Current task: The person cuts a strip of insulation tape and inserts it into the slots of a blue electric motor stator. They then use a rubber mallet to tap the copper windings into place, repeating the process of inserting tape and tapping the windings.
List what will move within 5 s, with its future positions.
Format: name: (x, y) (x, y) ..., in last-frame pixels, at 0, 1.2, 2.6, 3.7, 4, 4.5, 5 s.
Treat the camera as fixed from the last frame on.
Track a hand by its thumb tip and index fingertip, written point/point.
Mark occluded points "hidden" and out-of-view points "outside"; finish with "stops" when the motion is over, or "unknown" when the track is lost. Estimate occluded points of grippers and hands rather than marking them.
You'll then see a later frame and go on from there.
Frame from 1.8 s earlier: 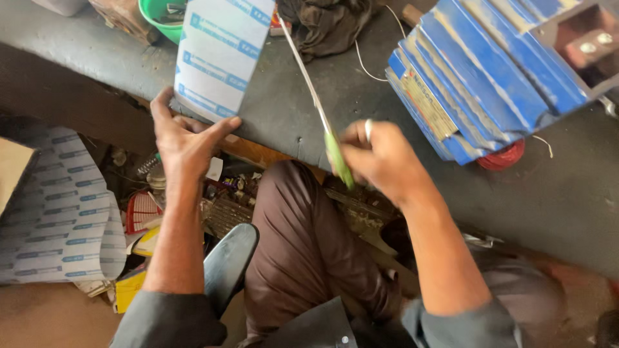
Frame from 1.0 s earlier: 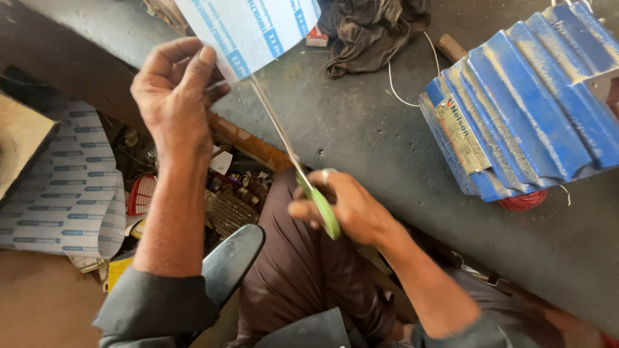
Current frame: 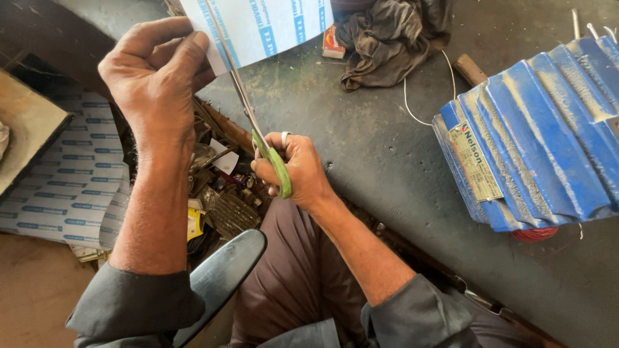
green-handled scissors: (251, 116) (238, 106) (333, 85) stops
narrow white insulation strip: hidden (208, 65) (463, 302) (552, 272) (535, 214) (515, 207) (506, 204)
blue finned motor stator with copper windings: (534, 137) (534, 137) (534, 137) (534, 137) (534, 137) (516, 140) (497, 136)
left hand: (197, 34)/(192, 26) (197, 62)/(187, 45) (472, 318)/(483, 304) (530, 261)/(550, 253) outside (602, 130)/(600, 91) (485, 26)/(480, 15)
right hand: (254, 163)/(257, 162) (232, 148)/(238, 151) (483, 317)/(491, 307) (547, 279)/(561, 268) (539, 226)/(548, 224) (515, 216)/(526, 213) (504, 213)/(517, 204)

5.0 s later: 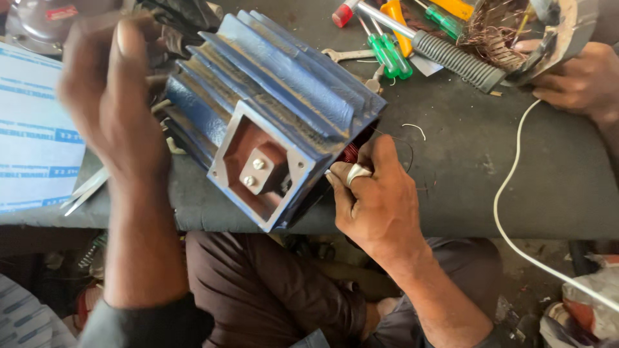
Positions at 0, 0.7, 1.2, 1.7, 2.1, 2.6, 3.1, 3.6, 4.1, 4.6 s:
narrow white insulation strip: (328, 173) (329, 171) (325, 165) (336, 169) (337, 165) (343, 159) hidden hidden hidden hidden
blue finned motor stator with copper windings: (274, 118) (269, 122) (265, 115) (260, 121) (241, 129) (246, 123) (251, 109) (273, 102) (276, 134) (284, 116)
left hand: (138, 50)/(145, 30) (187, 90)/(199, 82) (198, 71)/(209, 67) (191, 70)/(203, 66) (185, 66)/(197, 63) (183, 67)/(194, 65) (193, 59)/(204, 55) (206, 53)/(212, 43) (164, 139)/(192, 119) (198, 3)/(189, 56)
right hand: (333, 180)/(334, 169) (333, 179)/(335, 165) (327, 180)/(336, 165) (335, 175)/(347, 160) (342, 177)/(344, 162) (349, 173)/(348, 161) (333, 178)/(340, 158) (358, 183)/(361, 168) (385, 168)/(386, 68) (361, 170)/(388, 116)

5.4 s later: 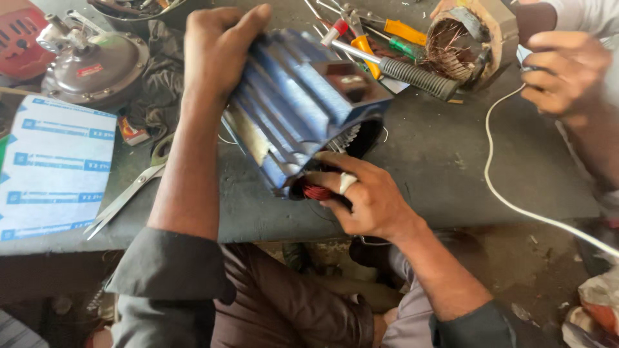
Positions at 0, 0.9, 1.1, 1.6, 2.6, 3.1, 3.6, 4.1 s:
blue finned motor stator with copper windings: (302, 111) (297, 109) (295, 107) (291, 110) (277, 133) (306, 101) (295, 110) (296, 111)
left hand: (265, 12)/(256, 35) (240, 76)/(241, 63) (247, 69)/(245, 75) (256, 68)/(260, 74) (214, 131)/(198, 134) (265, 13)/(259, 29) (238, 73)/(243, 81) (253, 76)/(261, 72)
right hand: (327, 202)/(311, 176) (340, 209)/(326, 182) (338, 197)/(326, 182) (325, 198)/(329, 190) (365, 103)/(330, 55) (364, 151)/(386, 118) (344, 170)/(335, 158) (336, 187)/(333, 162)

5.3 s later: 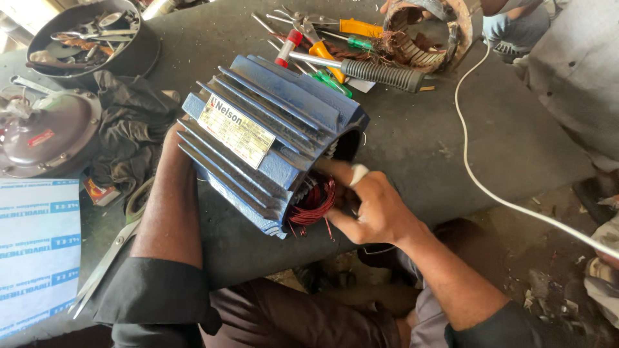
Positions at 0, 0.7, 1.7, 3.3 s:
right hand: (328, 210)/(317, 159) (331, 215)/(323, 171) (321, 199)/(333, 194) (321, 200)/(346, 189)

